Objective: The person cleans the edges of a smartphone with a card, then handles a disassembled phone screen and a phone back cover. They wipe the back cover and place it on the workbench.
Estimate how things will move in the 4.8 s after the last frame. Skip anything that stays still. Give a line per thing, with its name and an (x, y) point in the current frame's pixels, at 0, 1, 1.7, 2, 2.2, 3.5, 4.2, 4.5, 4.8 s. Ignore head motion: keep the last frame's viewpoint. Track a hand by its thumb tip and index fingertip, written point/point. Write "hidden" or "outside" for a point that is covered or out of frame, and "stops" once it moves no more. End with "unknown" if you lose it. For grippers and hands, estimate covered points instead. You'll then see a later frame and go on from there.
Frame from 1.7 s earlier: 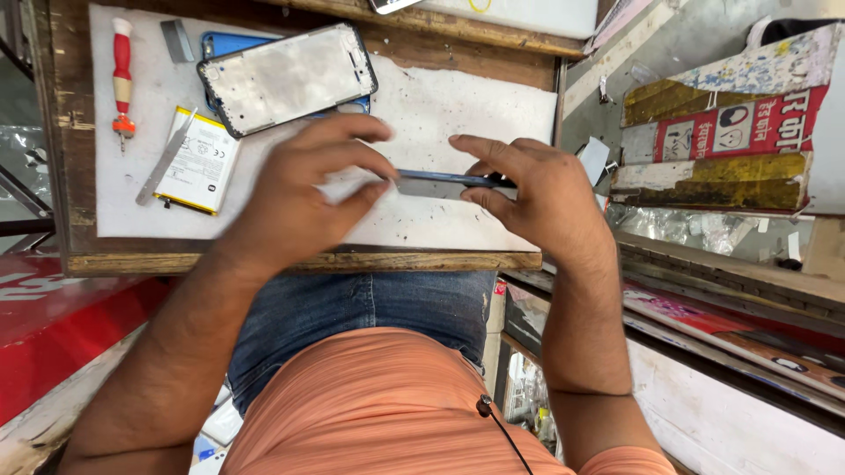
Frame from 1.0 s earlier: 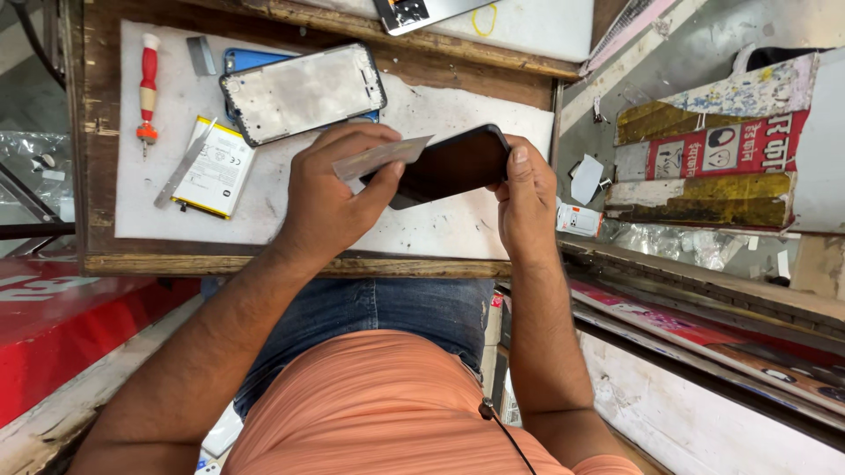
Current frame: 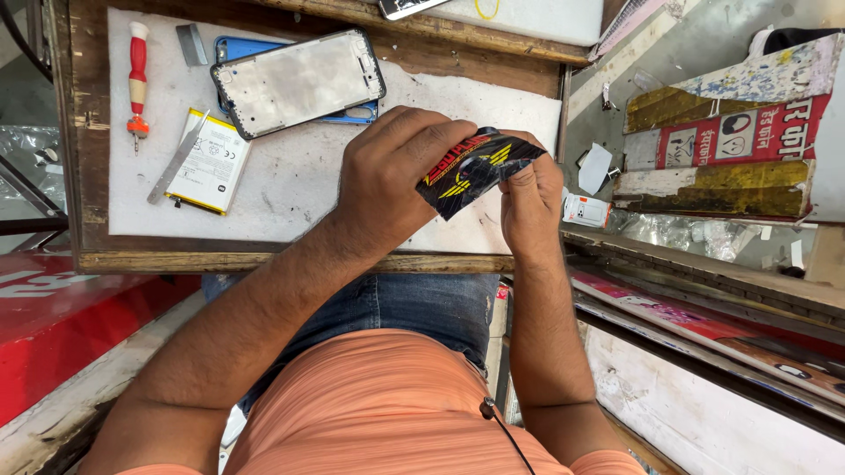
dark blue smartphone: (486, 132) (479, 153) (453, 170) (455, 175) (455, 171) (450, 159) stops
black plastic card with red and yellow print: (478, 172) (482, 203) (402, 210) (395, 223) (401, 228) (406, 197) (409, 197) (411, 197) (404, 208)
left hand: (475, 165)/(468, 126) (458, 174)/(459, 148) (381, 191)/(378, 167) (371, 196)/(374, 174) (374, 202)/(378, 182) (407, 200)/(415, 169) (413, 201)/(417, 172) (416, 202)/(418, 175) (419, 205)/(401, 177)
right hand: (521, 153)/(495, 138) (520, 145)/(489, 150) (542, 152)/(510, 152) (544, 158)/(512, 153) (546, 161)/(516, 152) (493, 168)/(498, 149) (497, 178)/(480, 160) (493, 181)/(473, 165) (490, 185)/(474, 164)

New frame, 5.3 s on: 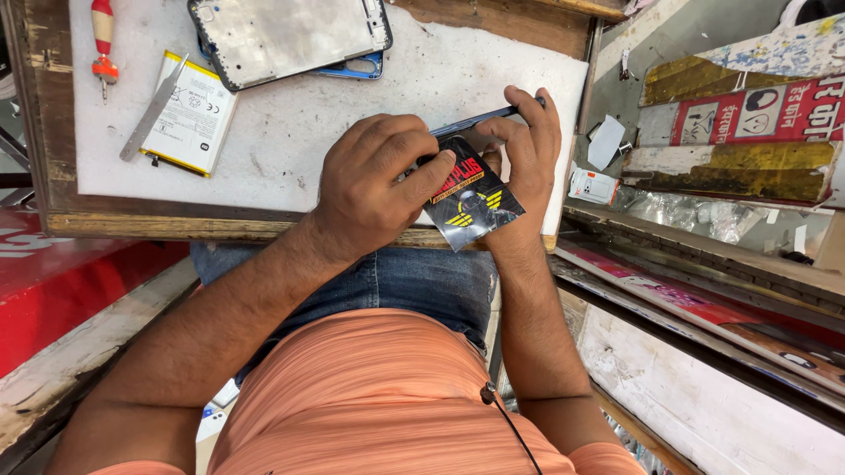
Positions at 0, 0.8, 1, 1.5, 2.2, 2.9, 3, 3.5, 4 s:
right hand: (492, 157)/(483, 131) (465, 148)/(480, 133) (463, 149)/(479, 133) (457, 150)/(479, 136) (480, 152)/(479, 135) (480, 153)/(480, 134) (482, 154)/(480, 135) (477, 154)/(479, 138) (472, 152)/(480, 135)

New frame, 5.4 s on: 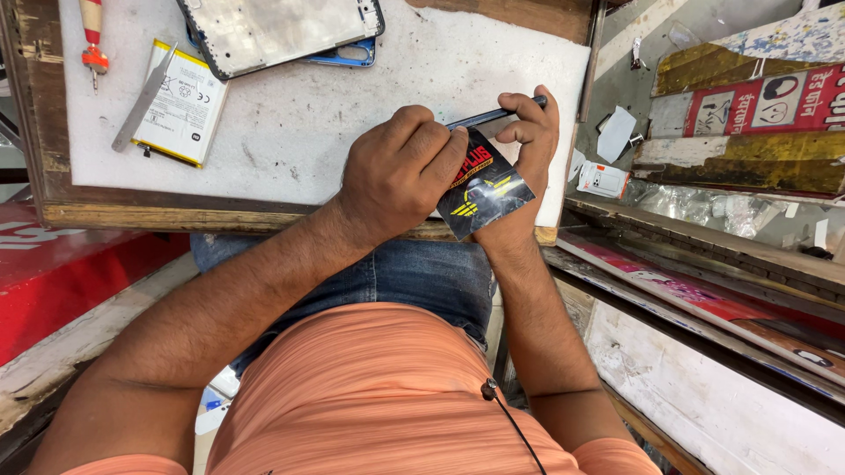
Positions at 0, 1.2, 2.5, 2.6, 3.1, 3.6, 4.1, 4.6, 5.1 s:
dark blue smartphone: (469, 121) (464, 120) (455, 77) (429, 84) (432, 94) (431, 94) (457, 130) (468, 156) (447, 157)
black plastic card with red and yellow print: (478, 183) (405, 185) (371, 77) (342, 85) (334, 120) (336, 127) (351, 145) (393, 172) (343, 101)
left hand: (455, 147)/(458, 128) (424, 174)/(414, 141) (405, 78)/(402, 62) (389, 72)/(382, 56) (382, 105)/(373, 77) (384, 113)/(383, 92) (398, 156)/(406, 132) (410, 185)/(412, 162) (337, 129)/(320, 117)
right hand: (459, 145)/(500, 137) (498, 157)/(490, 124) (443, 118)/(523, 50) (414, 125)/(483, 53) (406, 131)/(480, 69) (405, 135)/(480, 69) (398, 158)/(471, 138) (409, 174)/(482, 162) (408, 173)/(484, 154)

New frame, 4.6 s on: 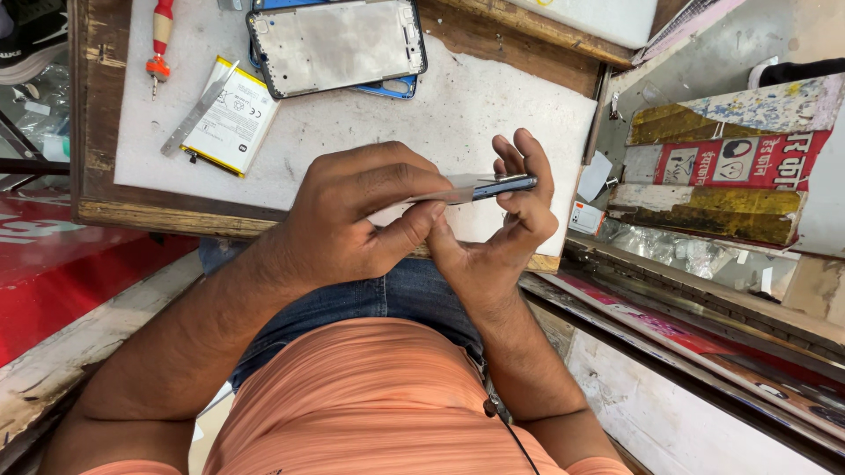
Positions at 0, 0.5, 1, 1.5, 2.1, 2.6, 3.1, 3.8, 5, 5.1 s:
dark blue smartphone: (488, 189) (471, 188) (495, 163) (469, 177) (469, 178) (470, 177) (469, 176) (486, 163) (504, 150) (504, 152)
black plastic card with red and yellow print: (429, 198) (386, 130) (423, 229) (465, 264) (469, 263) (479, 263) (455, 264) (389, 161) (359, 134) (351, 135)
left hand: (443, 211)/(448, 191) (376, 154)/(363, 142) (368, 243)/(348, 222) (419, 287)/(418, 267) (425, 286)/(425, 269) (436, 270)/(442, 251) (440, 260)/(450, 228) (407, 185)/(399, 162) (347, 142)/(340, 128) (338, 146)/(331, 133)
right hand: (430, 200)/(504, 195) (431, 199)/(508, 189) (433, 188)/(502, 172) (442, 198)/(493, 183) (449, 199)/(496, 186) (460, 186)/(500, 185) (442, 196)/(494, 184) (462, 184)/(500, 167) (558, 150)/(569, 142) (563, 160)/(579, 149)

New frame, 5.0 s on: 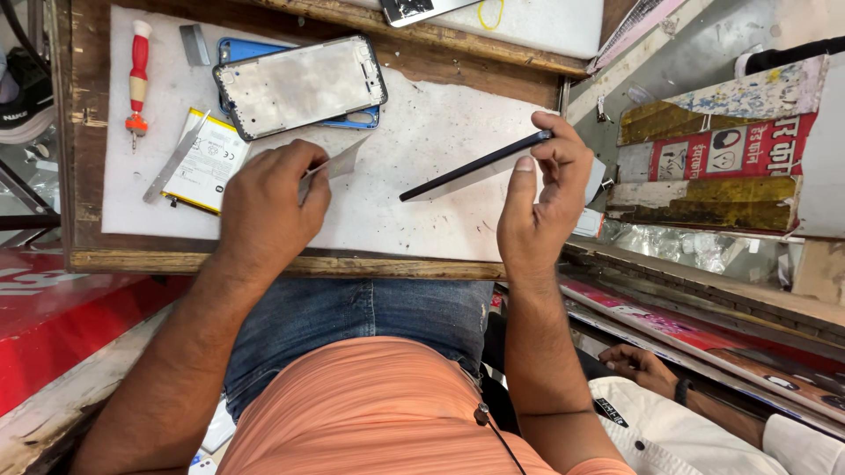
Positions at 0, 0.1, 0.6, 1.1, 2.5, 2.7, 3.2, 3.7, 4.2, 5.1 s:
dark blue smartphone: (475, 165) (477, 167) (472, 170) (473, 159) (506, 159) (506, 161) (509, 164) (484, 158) (470, 161) (474, 162)
black plastic card with red and yellow print: (337, 162) (329, 164) (340, 181) (405, 204) (475, 201) (481, 208) (491, 203) (362, 182) stops
thin metal pry blade: (194, 44) (194, 44) (194, 44) (194, 44) (194, 44) (194, 44) (194, 44) (194, 44) (194, 44) (366, 113)
left hand: (326, 171)/(318, 159) (318, 176)/(310, 164) (329, 201)/(321, 186) (405, 207)/(396, 190) (484, 190)/(483, 176) (490, 187)/(484, 184) (496, 186)/(487, 182) (361, 228)/(336, 155) (173, 108)/(163, 91) (231, 86)/(211, 84)
right hand: (528, 160)/(536, 152) (535, 169)/(548, 157) (543, 170)/(550, 156) (527, 172)/(545, 145) (532, 189)/(550, 168) (535, 192)/(551, 171) (529, 193)/(549, 176) (541, 180)/(565, 156) (536, 185)/(549, 159) (532, 185)/(551, 157)

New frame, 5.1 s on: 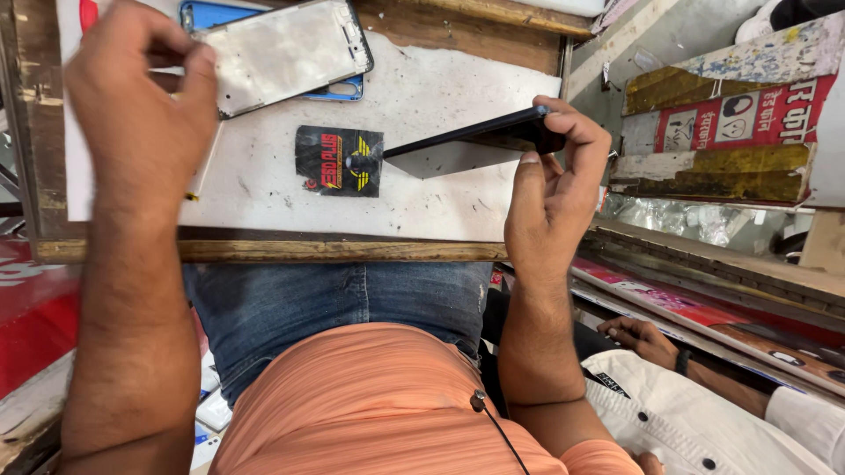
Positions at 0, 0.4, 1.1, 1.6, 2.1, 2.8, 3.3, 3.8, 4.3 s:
dark blue smartphone: (469, 136) (487, 130) (500, 121) (500, 122) (513, 133) (503, 126) (490, 127) (466, 132) (450, 131)
thin metal pry blade: (348, 85) (436, 117) (508, 134) (511, 135) (511, 129) (501, 136) (471, 140) (431, 142) (414, 140)
left hand: (202, 57)/(178, 55) (441, 144)/(439, 118) (496, 149)/(493, 143) (502, 150)/(497, 147) (499, 140)/(489, 135) (488, 148)/(492, 130) (460, 149)/(468, 119) (428, 156)/(436, 128) (416, 150)/(422, 124)
right hand: (532, 159)/(552, 128) (535, 154)/(553, 123) (527, 156)/(547, 127) (530, 160)/(548, 128) (528, 161)/(550, 122) (514, 163)/(532, 135) (449, 149)/(488, 140) (418, 154)/(492, 142) (421, 162)/(481, 128)

